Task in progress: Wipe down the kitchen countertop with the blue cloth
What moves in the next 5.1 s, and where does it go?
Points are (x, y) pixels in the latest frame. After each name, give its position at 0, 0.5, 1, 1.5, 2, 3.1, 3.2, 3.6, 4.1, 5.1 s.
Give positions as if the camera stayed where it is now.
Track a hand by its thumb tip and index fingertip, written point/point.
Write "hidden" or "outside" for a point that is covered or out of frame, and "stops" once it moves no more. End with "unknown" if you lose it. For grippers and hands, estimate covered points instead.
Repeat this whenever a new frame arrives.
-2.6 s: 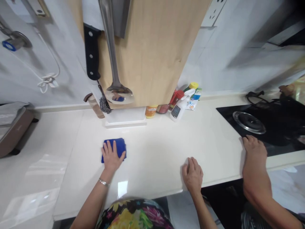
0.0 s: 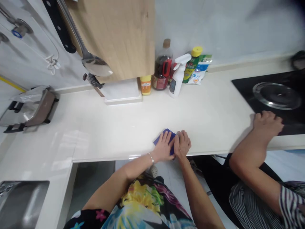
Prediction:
blue cloth: (165, 141) (139, 134) (92, 123) (98, 107) (96, 109) (131, 119) (139, 117) (156, 104) (157, 98) (133, 134)
left hand: (175, 156)/(175, 137) (145, 143)/(145, 129) (100, 123)/(92, 117) (104, 106)/(98, 102) (103, 108)/(97, 104) (139, 124)/(136, 113) (147, 123)/(145, 111) (163, 110)/(162, 100) (164, 104)/(164, 94) (138, 143)/(141, 131)

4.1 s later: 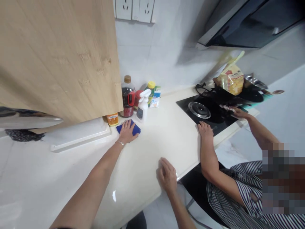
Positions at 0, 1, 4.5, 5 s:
blue cloth: (129, 128) (110, 190) outside outside
left hand: (138, 134)/(135, 124) (120, 201)/(121, 180) outside outside

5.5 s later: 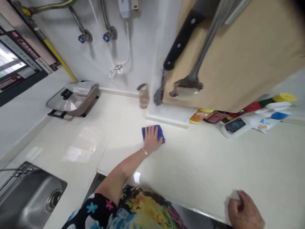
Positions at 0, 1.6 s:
blue cloth: (153, 134) (108, 139)
left hand: (162, 138)/(157, 128) (116, 137)/(108, 132)

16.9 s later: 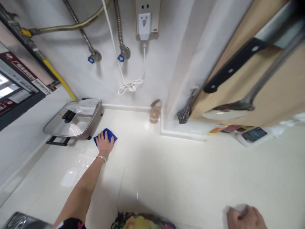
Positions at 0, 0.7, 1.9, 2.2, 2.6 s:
blue cloth: (105, 138) (155, 145) (208, 156) (208, 151) (187, 147)
left hand: (112, 137)/(105, 131) (162, 149)/(159, 138) (215, 166)/(220, 157) (214, 161)/(219, 152) (194, 154)/(195, 143)
right hand: (233, 212)/(245, 202) (238, 209)/(249, 204) (239, 209)/(251, 203) stops

